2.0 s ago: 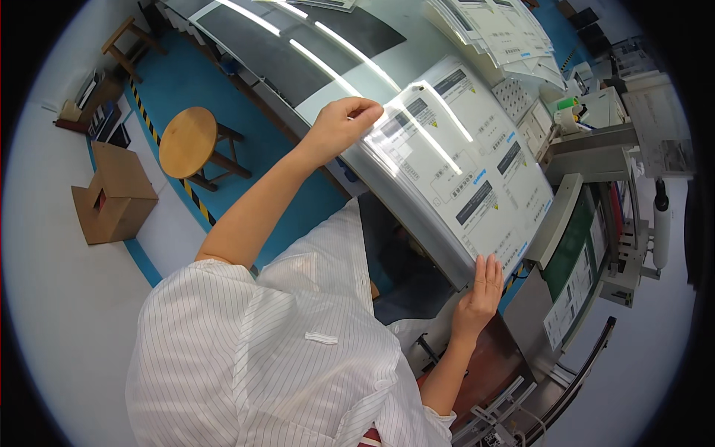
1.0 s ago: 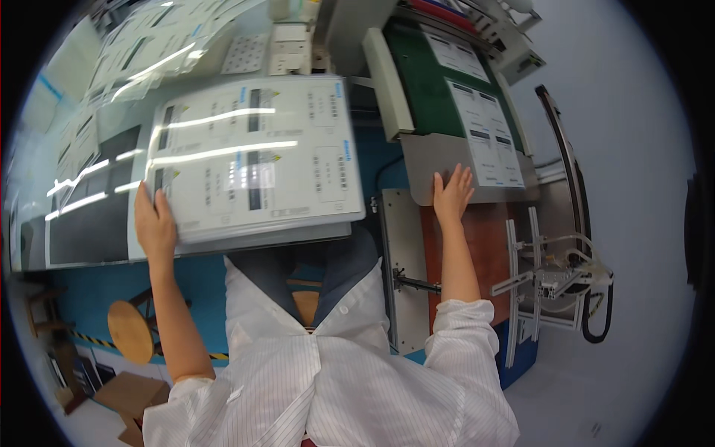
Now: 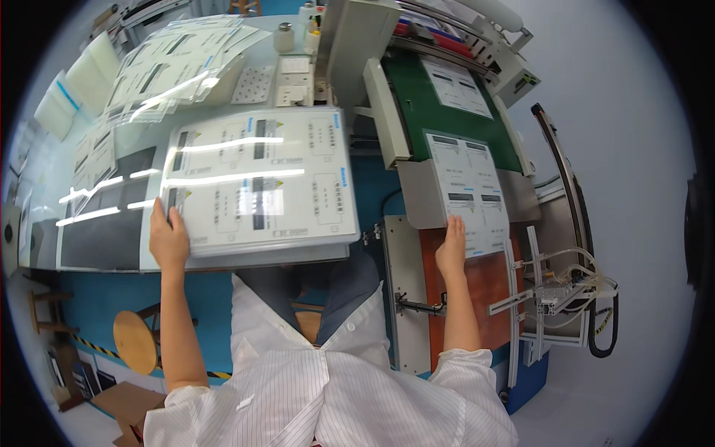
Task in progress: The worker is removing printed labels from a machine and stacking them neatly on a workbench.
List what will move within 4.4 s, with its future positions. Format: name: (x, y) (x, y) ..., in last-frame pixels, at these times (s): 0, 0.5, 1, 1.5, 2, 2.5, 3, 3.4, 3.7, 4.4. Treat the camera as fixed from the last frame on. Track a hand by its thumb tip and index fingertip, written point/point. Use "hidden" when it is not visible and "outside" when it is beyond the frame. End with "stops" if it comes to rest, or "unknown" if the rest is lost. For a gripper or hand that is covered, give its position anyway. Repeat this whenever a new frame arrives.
glossy printed label sheet: (468, 190) (299, 157) (244, 186) (252, 181) (257, 177) stops
glossy printed label sheet: (456, 87) (456, 87) (456, 87) (456, 87) (456, 87) (456, 87) (456, 87) (486, 178) (485, 175) (444, 172)
left hand: (172, 209)/(158, 199) (164, 211)/(156, 199) (168, 225)/(160, 213) (164, 234)/(159, 223) (160, 220)/(156, 211) (167, 211)/(159, 205) (166, 209)/(157, 205) (160, 215)/(151, 209) (167, 212)/(158, 207) (337, 241)/(349, 221)
right hand: (450, 240)/(454, 216) (369, 252)/(343, 234) (339, 243)/(312, 230) (332, 240)/(324, 212) (354, 233)/(374, 212) (354, 225)/(359, 215) (400, 221)/(403, 204) (464, 201)/(484, 199) (462, 222)/(472, 204) (464, 240)/(465, 221)

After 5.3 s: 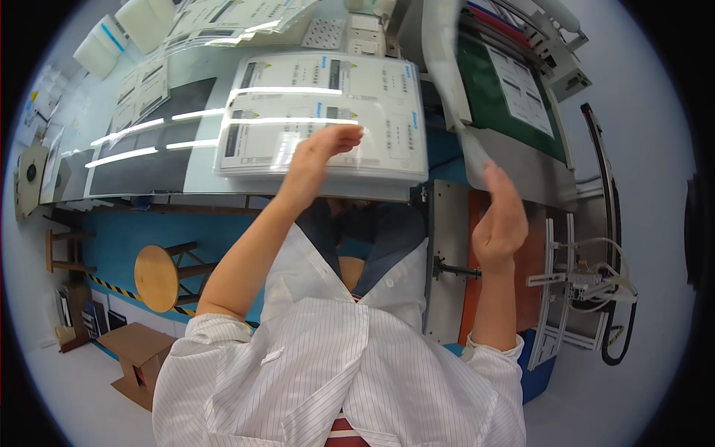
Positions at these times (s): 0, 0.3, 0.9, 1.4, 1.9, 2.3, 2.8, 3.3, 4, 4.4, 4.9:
glossy printed label sheet: (449, 84) (328, 138) (324, 118) (328, 118) (328, 118) (328, 118) (328, 118) hidden hidden hidden hidden
glossy printed label sheet: (521, 92) (521, 92) (521, 92) (521, 92) (535, 158) (536, 158) (447, 58) (320, 132) (327, 124) (330, 119) (330, 119)
left hand: (335, 131)/(357, 126) (215, 131)/(237, 133) (231, 136)/(224, 124) (226, 139)/(220, 125) (211, 145)/(209, 139) (216, 141)/(213, 136) (229, 136)/(222, 124) (220, 133)/(230, 140) (234, 122)/(223, 130) (228, 131)/(226, 128) (235, 132)/(224, 121)
right hand: (497, 194)/(491, 172) (412, 211)/(398, 203) (415, 182)/(401, 160) (411, 183)/(415, 162) (507, 203)/(523, 183) (529, 200)/(529, 188) (483, 200)/(469, 176) (420, 189)/(403, 176) (410, 188)/(398, 162) (409, 178)/(427, 151) (409, 179)/(423, 151)

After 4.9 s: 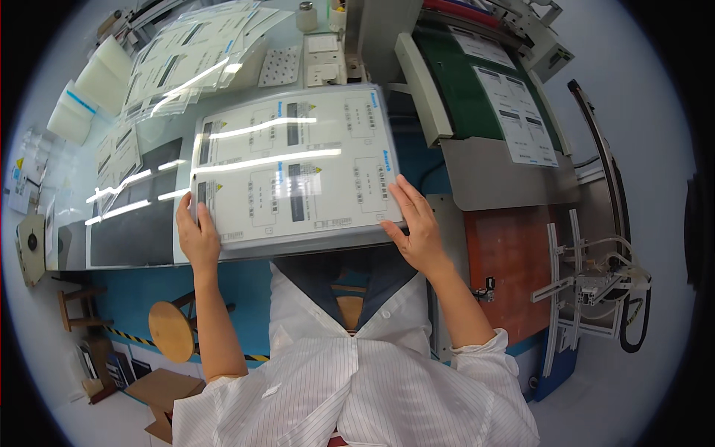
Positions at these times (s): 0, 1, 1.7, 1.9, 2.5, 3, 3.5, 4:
glossy printed label sheet: (516, 114) (532, 150) (512, 165) (452, 104) (282, 183) (282, 173) (292, 166) (292, 166)
left hand: (200, 205)/(188, 194) (198, 207)/(186, 193) (205, 203)/(191, 190) (204, 207)/(185, 193) (201, 216)/(201, 224) (193, 226)/(189, 234) (191, 204)/(182, 195) (191, 205)/(183, 202)
right hand: (384, 221)/(394, 186) (502, 167)/(519, 164) (499, 204)/(498, 187) (485, 204)/(478, 171) (389, 226)/(359, 215) (365, 227)/(351, 205) (406, 197)/(408, 173) (484, 168)/(501, 162)

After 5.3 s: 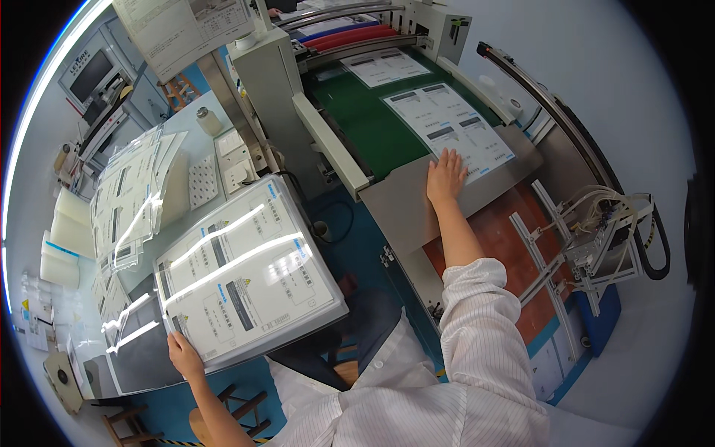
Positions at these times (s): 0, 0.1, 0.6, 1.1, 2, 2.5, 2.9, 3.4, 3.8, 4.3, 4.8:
glossy printed label sheet: (449, 129) (457, 135) (455, 182) (390, 178) (240, 268) stops
glossy printed label sheet: (385, 67) (385, 67) (385, 67) (385, 67) (385, 67) (385, 67) (385, 67) (385, 67) (385, 67) (465, 147) (455, 174)
left hand: (175, 332)/(175, 331) (176, 330)/(176, 329) (178, 330)/(182, 332) (184, 325)/(184, 323) (181, 338)/(185, 343) (179, 338)/(181, 347) (179, 338)/(180, 346) (172, 333)/(170, 328) (177, 328)/(182, 327) (175, 328)/(178, 329) (182, 330)/(189, 333)
right hand: (433, 162)/(447, 150) (435, 164)/(454, 154) (424, 240)/(444, 212) (428, 245)/(412, 221) (327, 298)/(302, 290) (332, 308)/(314, 277) (336, 306)/(332, 273) (335, 304)/(332, 276) (383, 239)/(385, 216) (450, 183)/(466, 166) (439, 234)/(456, 204)

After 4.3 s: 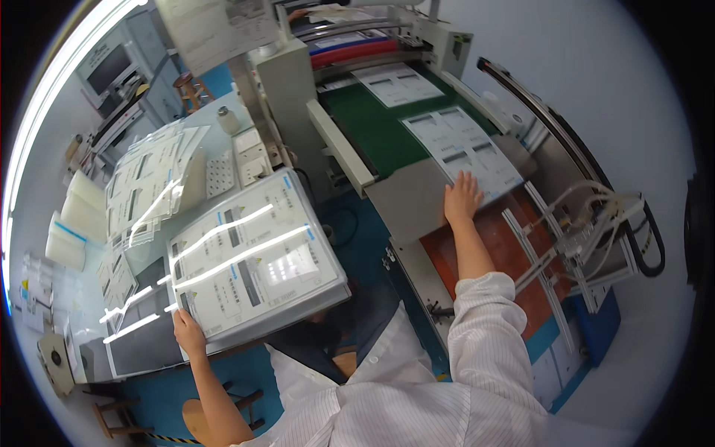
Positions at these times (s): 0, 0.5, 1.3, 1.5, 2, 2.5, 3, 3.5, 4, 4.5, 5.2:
glossy printed label sheet: (463, 153) (455, 175) (260, 230) (255, 275) (241, 266) (247, 263) (251, 259) stops
glossy printed label sheet: (398, 85) (398, 85) (398, 85) (398, 85) (398, 85) (398, 85) (398, 85) (398, 85) (464, 156) (466, 158) (411, 152)
right hand: (448, 187)/(463, 172) (437, 232)/(454, 205) (342, 295)/(317, 293) (341, 299)/(316, 297) (316, 282)/(292, 283) (321, 294)/(294, 290) (327, 288)/(335, 249) (372, 248)/(369, 230) (443, 186)/(459, 171) (461, 212)/(462, 191) (438, 196)/(431, 182)

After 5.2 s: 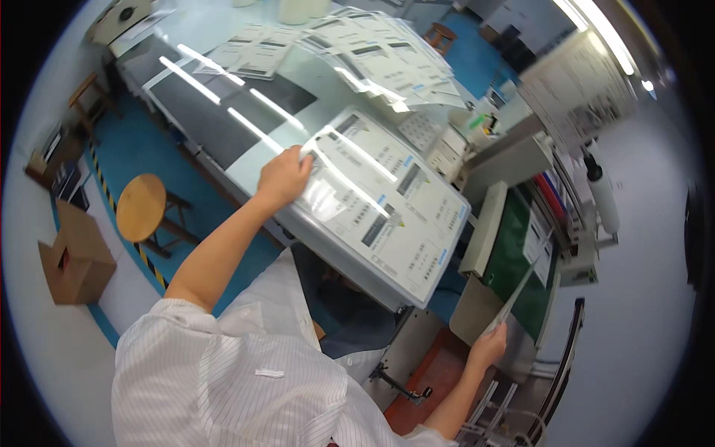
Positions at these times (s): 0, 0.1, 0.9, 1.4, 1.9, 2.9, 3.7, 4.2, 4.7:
glossy printed label sheet: (516, 293) (524, 250) (371, 196) (378, 196) (378, 202) (378, 202) (378, 202) hidden hidden
glossy printed label sheet: (540, 241) (540, 241) (540, 241) (540, 241) (540, 241) (517, 325) (499, 325) (348, 212) (365, 198)
left hand: (308, 157)/(301, 150) (308, 157)/(302, 147) (302, 158)/(289, 161) (298, 160)/(285, 161) (300, 155)/(292, 144) (295, 148)/(285, 150) (303, 152)/(292, 153) (295, 137)/(305, 153) (321, 145)/(322, 138)
right hand: (497, 329)/(503, 319) (483, 325)/(491, 311) (420, 297)/(420, 273) (416, 294)/(423, 272) (428, 299)/(441, 285) (493, 327)/(504, 333) (469, 337)/(482, 323) (407, 313)/(399, 291) (417, 301)/(414, 277)

